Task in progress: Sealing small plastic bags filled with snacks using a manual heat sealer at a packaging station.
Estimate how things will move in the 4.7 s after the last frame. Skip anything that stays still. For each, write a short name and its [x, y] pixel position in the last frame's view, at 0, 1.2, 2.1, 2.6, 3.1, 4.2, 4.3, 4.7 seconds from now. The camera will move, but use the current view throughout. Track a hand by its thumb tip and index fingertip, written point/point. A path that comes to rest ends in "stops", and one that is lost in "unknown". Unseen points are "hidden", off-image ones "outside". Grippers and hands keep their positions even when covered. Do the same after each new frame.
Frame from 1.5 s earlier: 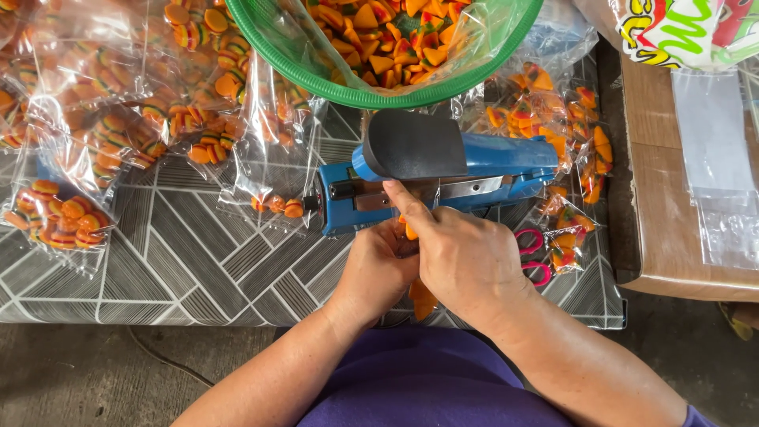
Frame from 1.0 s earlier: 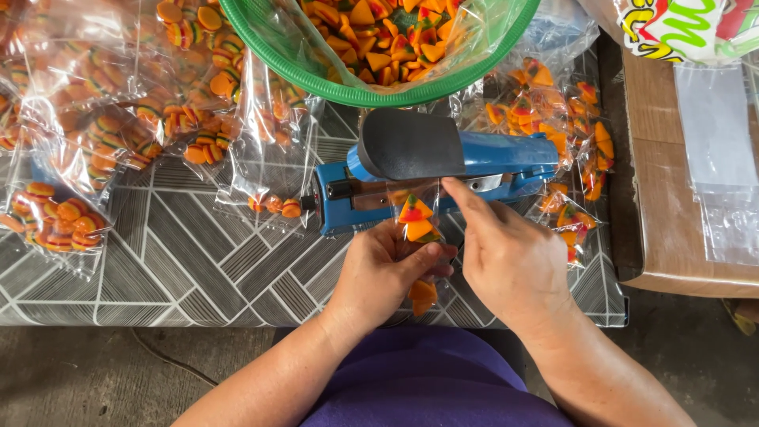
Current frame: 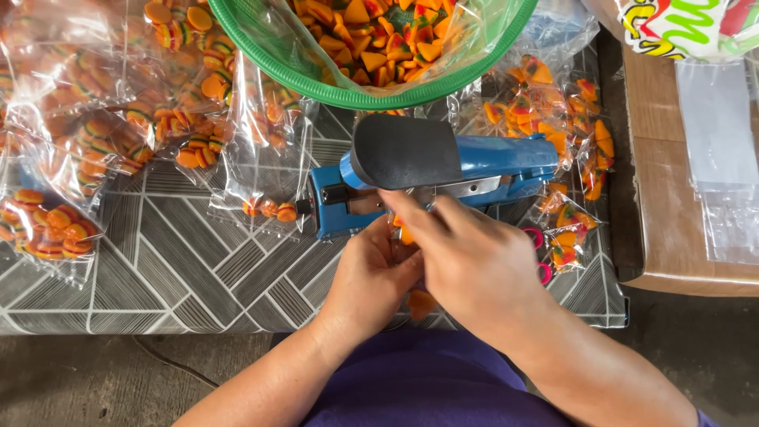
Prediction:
small clear bag of triangular gummies: [407, 231] [418, 218] [415, 221] [415, 221] [413, 218] [410, 224] [411, 219] [411, 216]
left hand: [430, 249]/[422, 241] [430, 241]/[411, 196] [429, 238]/[416, 210] [427, 235]/[416, 217] [421, 233]/[409, 236] [375, 199]/[395, 192] [383, 198]/[398, 181] [389, 176]/[386, 128]
right hand: [437, 224]/[387, 195] [483, 250]/[474, 239] [452, 234]/[441, 218] [459, 224]/[449, 213] [432, 228]/[420, 240] [424, 214]/[408, 227] stops

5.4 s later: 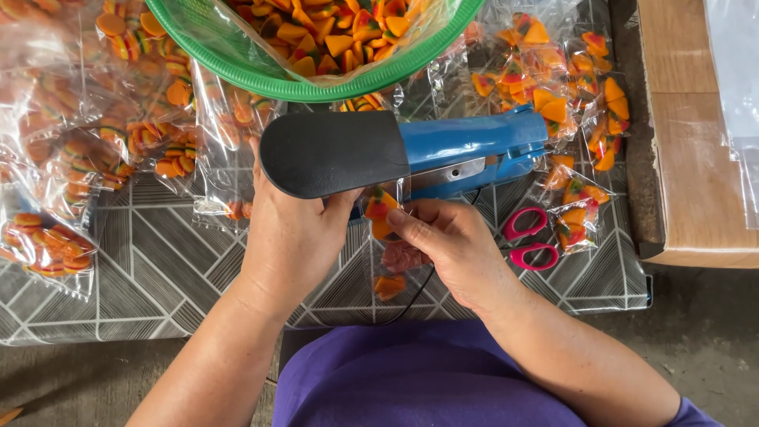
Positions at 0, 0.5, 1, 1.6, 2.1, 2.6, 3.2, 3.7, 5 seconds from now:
blue heat sealer: [408, 160] [407, 160] [395, 180] stops
small clear bag of triangular gummies: [382, 216] [385, 217] [427, 254] [451, 263] [425, 267] [424, 242] [468, 270] [472, 270] [543, 283]
pink-handled scissors: [525, 241] [525, 241] [525, 241] [519, 243] [516, 245] [524, 254] [528, 338] [520, 337] [561, 347]
left hand: [351, 171]/[359, 153] [367, 192]/[362, 168] [413, 235]/[404, 195] [478, 317]/[432, 224] [419, 326]/[442, 264] [411, 298]/[439, 230] [456, 333]/[495, 257] [463, 339]/[493, 255] [537, 356]/[597, 270]
right hand: [395, 215]/[383, 234] [391, 217]/[383, 234] [457, 243]/[442, 229] [494, 254]/[503, 237] [551, 263]/[517, 226] [544, 276]/[518, 236] [533, 379]/[502, 329] [519, 372]/[490, 329] [552, 377]/[544, 341]

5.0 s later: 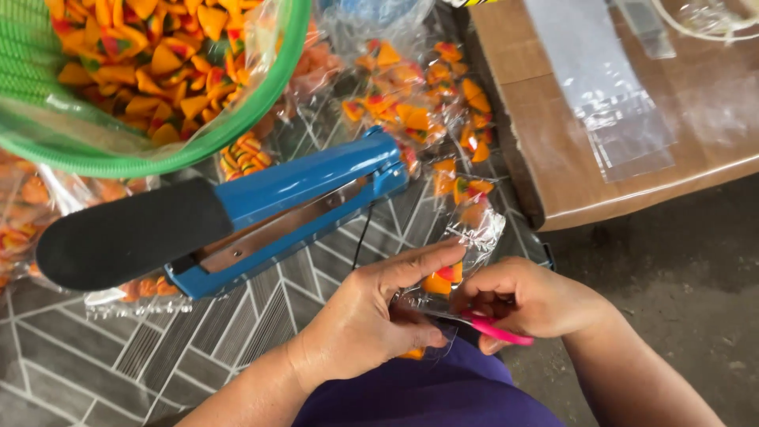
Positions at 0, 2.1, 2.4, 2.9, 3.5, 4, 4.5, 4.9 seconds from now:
small clear bag of triangular gummies: [446, 273] [420, 221] stops
small clear bag with orange gummy: hidden hidden hidden hidden hidden [299, 370] [290, 288] [261, 288]
pink-handled scissors: [484, 326] [398, 261] stops
left hand: [438, 345]/[465, 252] [313, 324]/[302, 297] [289, 322]/[280, 308] [282, 329]/[274, 313] [389, 388]/[410, 369] [306, 336]/[333, 320] [311, 306]/[311, 281] [294, 292]/[298, 277]
right hand: [473, 357]/[464, 325] outside outside outside [397, 244]/[373, 238] outside/[295, 411] [267, 237]/[290, 236] [230, 285]/[223, 252]

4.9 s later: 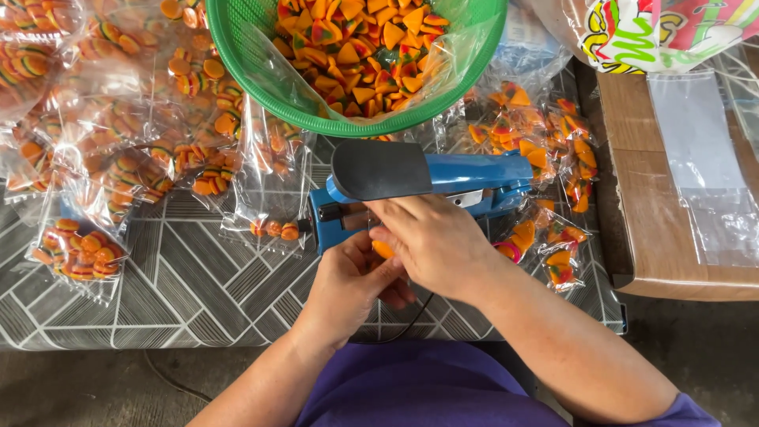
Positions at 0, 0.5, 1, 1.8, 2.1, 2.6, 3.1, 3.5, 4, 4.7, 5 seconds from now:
blue heat sealer: [417, 187] [417, 187] [409, 199] [405, 201] [406, 202] [407, 202] [407, 202] [411, 199] [419, 190] stops
small clear bag with orange gummy: [383, 246] [394, 221] [405, 221] stops
left hand: [406, 259]/[404, 250] [404, 235]/[416, 237] [413, 232]/[424, 241] [423, 235]/[426, 246] [438, 250]/[427, 245] [436, 248]/[423, 243] [432, 239]/[426, 240] [428, 239]/[425, 245] [420, 242]/[425, 243] stops
right hand: [374, 231]/[366, 205] [461, 274]/[443, 260] [409, 129]/[422, 163] [409, 136]/[437, 182] [410, 135]/[438, 182] [412, 136]/[431, 178] [413, 137]/[429, 172] [419, 133]/[426, 157] [487, 220]/[474, 208] [436, 241]/[408, 204] [449, 229]/[420, 201]

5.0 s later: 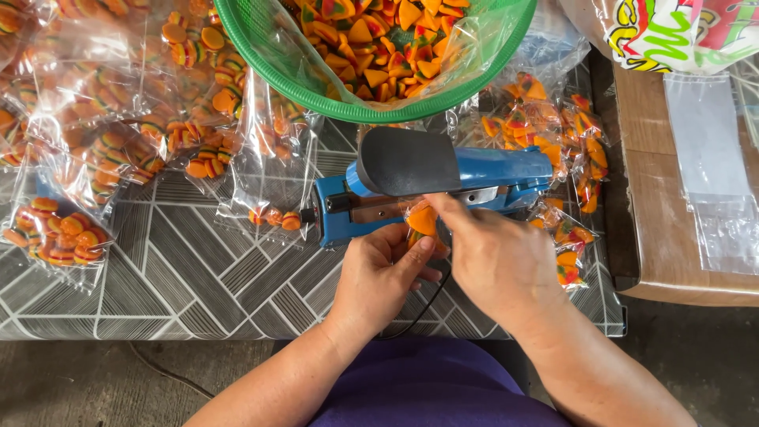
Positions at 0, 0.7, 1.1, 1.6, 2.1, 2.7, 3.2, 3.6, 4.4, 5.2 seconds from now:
blue heat sealer: [433, 184] [433, 184] [433, 184] [429, 193] [423, 197] [421, 199] [421, 198] [421, 198] [431, 186] [431, 186]
small clear bag with orange gummy: [421, 219] [432, 218] [425, 238] stops
left hand: [431, 237]/[438, 240] [438, 245]/[435, 216] [431, 250]/[428, 250] [430, 252]/[427, 247] [429, 252]/[425, 248] [427, 249]/[427, 255] [427, 249]/[427, 259] [427, 249]/[425, 260] [431, 252]/[429, 258] [430, 254]/[433, 245]
right hand: [462, 227]/[432, 196] [468, 229]/[441, 227] [456, 239]/[452, 230] [446, 115]/[440, 141] [434, 130]/[439, 153] [435, 134]/[438, 153] [436, 133]/[437, 157] [434, 133]/[440, 160] [545, 167]/[536, 170] [471, 236]/[459, 192]

